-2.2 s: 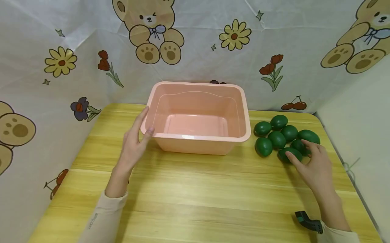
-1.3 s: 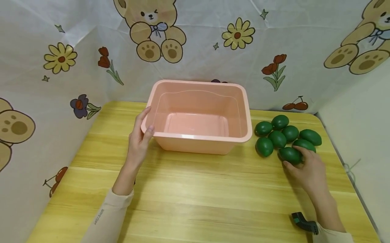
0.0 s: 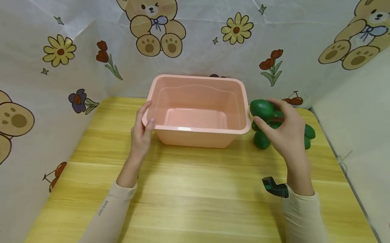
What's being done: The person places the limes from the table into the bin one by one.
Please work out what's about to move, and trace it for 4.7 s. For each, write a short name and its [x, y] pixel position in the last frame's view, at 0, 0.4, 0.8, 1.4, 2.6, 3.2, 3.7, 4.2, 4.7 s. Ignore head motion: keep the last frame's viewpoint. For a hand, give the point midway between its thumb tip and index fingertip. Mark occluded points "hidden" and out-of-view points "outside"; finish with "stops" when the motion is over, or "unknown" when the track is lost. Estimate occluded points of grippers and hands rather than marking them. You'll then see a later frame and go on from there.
green lime: [262, 109] [237, 111] [233, 119] [198, 125] [198, 125] hidden hidden hidden hidden
green lime: [307, 142] [307, 142] [307, 142] [307, 142] [307, 142] [302, 141] [301, 143] [302, 142] [305, 134]
right hand: [264, 110] [241, 110] [239, 115] [259, 114] [305, 133] [305, 140] [303, 141] [301, 141] [303, 132]

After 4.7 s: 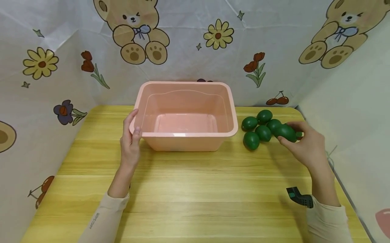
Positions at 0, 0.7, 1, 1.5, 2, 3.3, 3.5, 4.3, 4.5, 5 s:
green lime: [285, 133] [252, 118] [236, 116] [217, 127] [159, 129] stops
green lime: [297, 132] [297, 132] [297, 132] [297, 132] [297, 132] [297, 132] [294, 130] [297, 124] [297, 119] [281, 112]
right hand: [288, 131] [255, 116] [238, 116] [230, 117] [246, 117] [300, 121] [300, 125] [302, 121] [301, 117] [283, 110]

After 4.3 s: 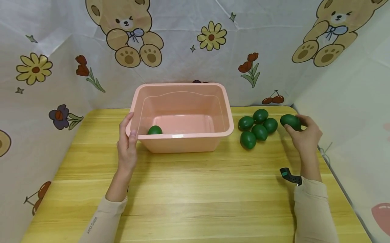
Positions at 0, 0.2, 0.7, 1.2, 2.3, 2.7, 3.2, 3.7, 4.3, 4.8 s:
green lime: [291, 122] [290, 118] [273, 111] [237, 108] [171, 131] stops
green lime: [271, 126] [271, 126] [271, 126] [271, 126] [271, 126] [271, 126] [271, 126] [273, 124] [277, 119] [262, 109]
right hand: [296, 119] [296, 115] [277, 108] [241, 108] [256, 115] [273, 118] [280, 120] [275, 120] [280, 114] [266, 104]

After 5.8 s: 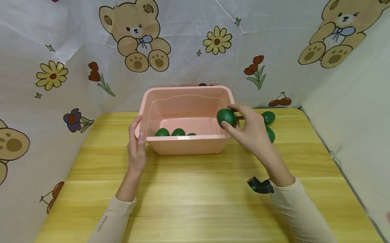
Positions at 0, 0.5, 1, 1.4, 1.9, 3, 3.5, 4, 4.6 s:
green lime: [226, 118] hidden hidden hidden hidden hidden hidden [205, 133] [205, 133]
green lime: [270, 135] [273, 132] [276, 129] [286, 129] [294, 130] [261, 119] [233, 116] [214, 126] [214, 126]
right hand: [229, 115] [251, 115] [270, 123] [283, 123] [296, 126] [260, 114] [231, 113] [234, 116] [254, 123]

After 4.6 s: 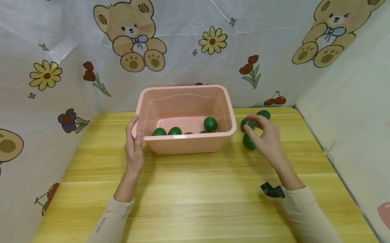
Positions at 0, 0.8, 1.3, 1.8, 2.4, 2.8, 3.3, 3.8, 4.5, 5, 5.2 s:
green lime: [249, 142] [250, 140] [251, 131] [247, 112] [217, 125] hidden hidden hidden hidden hidden hidden
green lime: [247, 125] [247, 125] [247, 125] [247, 125] [247, 125] [247, 125] [247, 125] [247, 124] [247, 124] [245, 110] [239, 104]
right hand: [250, 122] [251, 136] [253, 127] [250, 108] [228, 108] [244, 109] [255, 116] [250, 122] [250, 122] [248, 109] [242, 104]

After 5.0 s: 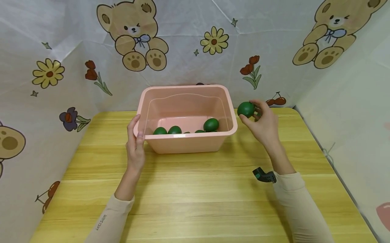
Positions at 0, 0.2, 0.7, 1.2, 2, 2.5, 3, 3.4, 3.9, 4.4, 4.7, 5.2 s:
green lime: [246, 110] [241, 104] [222, 105] [196, 119] stops
green lime: [264, 116] [264, 116] [264, 116] [264, 116] [262, 118] [262, 118] [260, 120] [254, 106] [237, 102] [214, 126] [212, 113] [212, 113]
right hand: [248, 109] [243, 104] [227, 103] [238, 104] [268, 109] [265, 114] [263, 116] [257, 104] [239, 101] [225, 107] [230, 108] [242, 111]

